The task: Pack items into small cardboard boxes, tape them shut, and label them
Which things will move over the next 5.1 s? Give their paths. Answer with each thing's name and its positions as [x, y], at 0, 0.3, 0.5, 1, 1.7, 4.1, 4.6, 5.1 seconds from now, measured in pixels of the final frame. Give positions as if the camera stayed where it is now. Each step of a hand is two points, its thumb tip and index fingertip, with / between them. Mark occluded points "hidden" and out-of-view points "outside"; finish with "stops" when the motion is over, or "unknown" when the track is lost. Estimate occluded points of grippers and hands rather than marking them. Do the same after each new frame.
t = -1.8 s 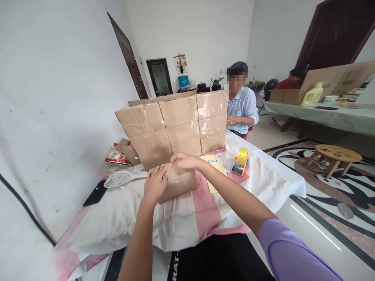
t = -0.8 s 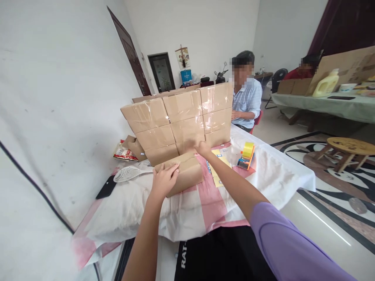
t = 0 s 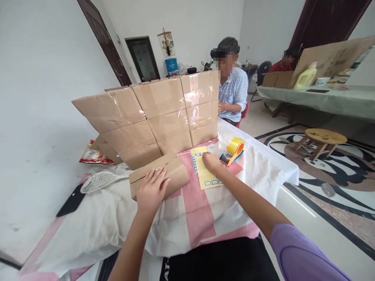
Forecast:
small plain cardboard box: [161, 176] [161, 178] [156, 180] [155, 182] [155, 186] [228, 124] stops
small blue-edged label sticker: hidden [208, 154] [192, 164] [180, 173] hidden [233, 129] stops
left hand: [168, 179]/[166, 170] [164, 179]/[164, 171] [158, 185]/[158, 176] [156, 187]/[156, 178] [150, 190]/[153, 184] unknown
right hand: [203, 158]/[203, 159] [208, 155]/[206, 156] [193, 162]/[192, 165] [183, 173]/[181, 176] unknown

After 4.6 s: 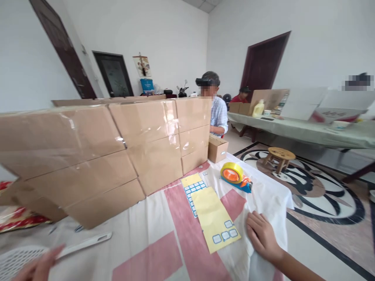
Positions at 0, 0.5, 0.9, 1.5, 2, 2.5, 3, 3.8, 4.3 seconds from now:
small cardboard box with print and old tape: [32, 199] [27, 194] outside outside [145, 276] [166, 263] [165, 277] [145, 280] outside
red and clear snack bag: [15, 216] [15, 216] [15, 216] [15, 216] [15, 216] [15, 216] outside [119, 278] [137, 259]
right hand: [248, 227]/[250, 234] [249, 227]/[247, 227] [247, 227]/[249, 230] outside outside/[177, 243] [202, 258]/[196, 234] [204, 256]/[204, 244] [175, 211]/[181, 217] [178, 212]/[178, 221]

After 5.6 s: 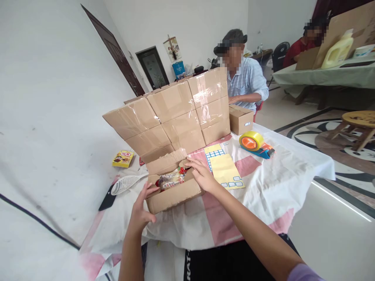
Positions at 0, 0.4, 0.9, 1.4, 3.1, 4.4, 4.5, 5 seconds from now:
tape dispenser with yellow roll: [255, 144] [255, 144] [255, 144] [255, 144] [251, 151] [247, 170] [245, 169] [263, 172]
left hand: [156, 220]/[146, 182] [152, 190]/[144, 181] [157, 186]/[153, 177] [190, 185]/[185, 170] [190, 185]/[183, 170] [242, 179]/[236, 168] [238, 180]/[234, 174] [265, 197]/[265, 206]
right hand: [193, 170]/[184, 166] [189, 163]/[184, 160] [188, 165]/[182, 167] [224, 166]/[218, 163] [250, 153]/[260, 144] [252, 168]/[242, 164] [254, 165]/[242, 163] [279, 165]/[260, 168]

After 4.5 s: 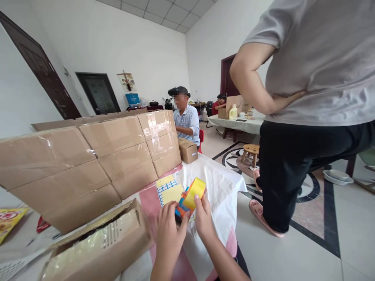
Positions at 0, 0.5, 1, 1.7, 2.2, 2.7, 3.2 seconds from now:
tape dispenser with yellow roll: [191, 197] [205, 199] [209, 201] [231, 231] [227, 238] [223, 243] [226, 253]
strip of clear tape: hidden [204, 232] [205, 230] [212, 265] outside outside outside
left hand: [186, 211]/[182, 205] [206, 223]/[208, 232] [211, 238]/[211, 249] [208, 257]/[209, 275] [220, 272]/outside [213, 278]/outside outside
right hand: [196, 193]/[188, 192] [211, 189]/[201, 194] [205, 180]/[206, 185] [220, 192]/[215, 200] [221, 199]/[214, 205] [221, 214]/[216, 217] [224, 220]/[217, 223]

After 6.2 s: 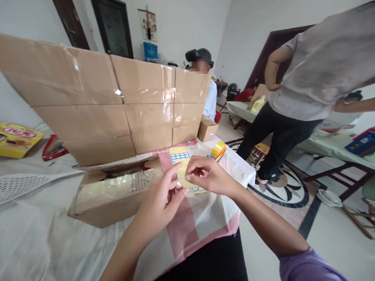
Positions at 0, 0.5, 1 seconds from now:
small cardboard box with print and old tape: [117, 191] [137, 186] [137, 184]
strip of clear tape: [184, 178] [142, 180] [132, 171]
left hand: [184, 187]/[181, 164] [117, 182]/[118, 163] [115, 187]/[124, 171]
right hand: [185, 177]/[186, 179] [147, 172]/[152, 175] [137, 166]/[140, 169]

